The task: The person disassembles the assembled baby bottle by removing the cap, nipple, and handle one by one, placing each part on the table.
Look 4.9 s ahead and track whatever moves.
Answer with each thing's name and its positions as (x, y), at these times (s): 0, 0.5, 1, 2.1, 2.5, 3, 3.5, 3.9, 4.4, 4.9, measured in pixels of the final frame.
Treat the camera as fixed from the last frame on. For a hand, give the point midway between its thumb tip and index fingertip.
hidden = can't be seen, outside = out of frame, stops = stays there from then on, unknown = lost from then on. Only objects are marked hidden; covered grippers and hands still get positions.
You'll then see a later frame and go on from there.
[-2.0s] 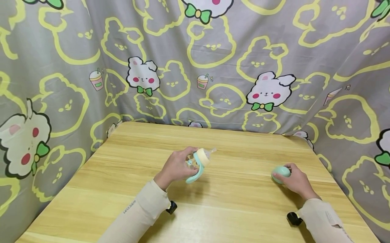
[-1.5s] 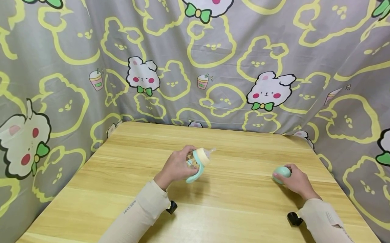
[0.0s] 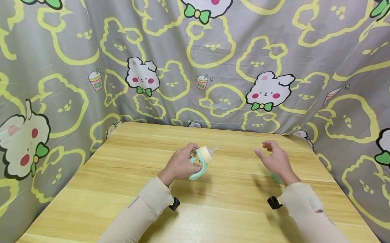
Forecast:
clear baby bottle with mint handle: (196, 160) (199, 159) (202, 159) (205, 161) stops
cream nipple collar with weighted straw: (205, 155) (209, 153) (212, 154) stops
left hand: (200, 159) (204, 158) (207, 158) stops
right hand: (261, 146) (242, 143) (226, 143) (212, 153) (210, 153) (213, 154) (212, 152) (212, 152) (215, 150) (216, 151)

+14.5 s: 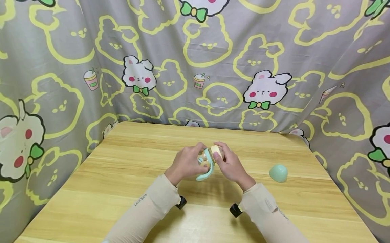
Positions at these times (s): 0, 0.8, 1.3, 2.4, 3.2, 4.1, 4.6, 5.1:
cream nipple collar with weighted straw: (217, 153) (217, 153) (217, 152) (219, 151) (223, 150) (229, 147) (232, 146) (234, 144)
right hand: (214, 148) (214, 149) (215, 148) (216, 147) (220, 147) (226, 144) (229, 142) (232, 141)

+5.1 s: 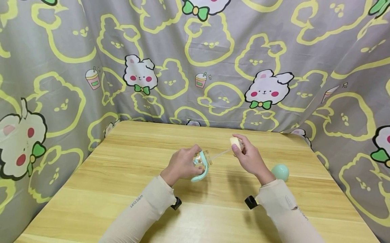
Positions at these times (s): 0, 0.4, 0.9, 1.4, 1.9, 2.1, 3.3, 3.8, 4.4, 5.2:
cream nipple collar with weighted straw: (236, 144) (239, 142) (241, 142) (244, 142) (245, 144) (244, 144) (236, 147) (237, 149) (241, 151) (247, 154)
right hand: (234, 140) (237, 139) (240, 139) (243, 137) (243, 139) (242, 141) (234, 144) (235, 146) (239, 148) (245, 150)

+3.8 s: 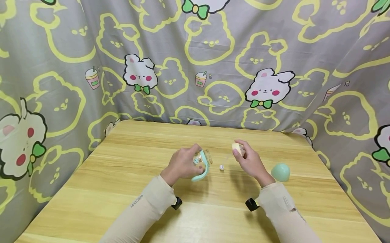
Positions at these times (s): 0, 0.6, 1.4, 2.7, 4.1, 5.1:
cream nipple collar with weighted straw: (237, 149) (241, 151) (248, 153) (253, 162) (251, 166) (251, 165)
right hand: (235, 146) (239, 148) (246, 150) (251, 159) (249, 164) (250, 164)

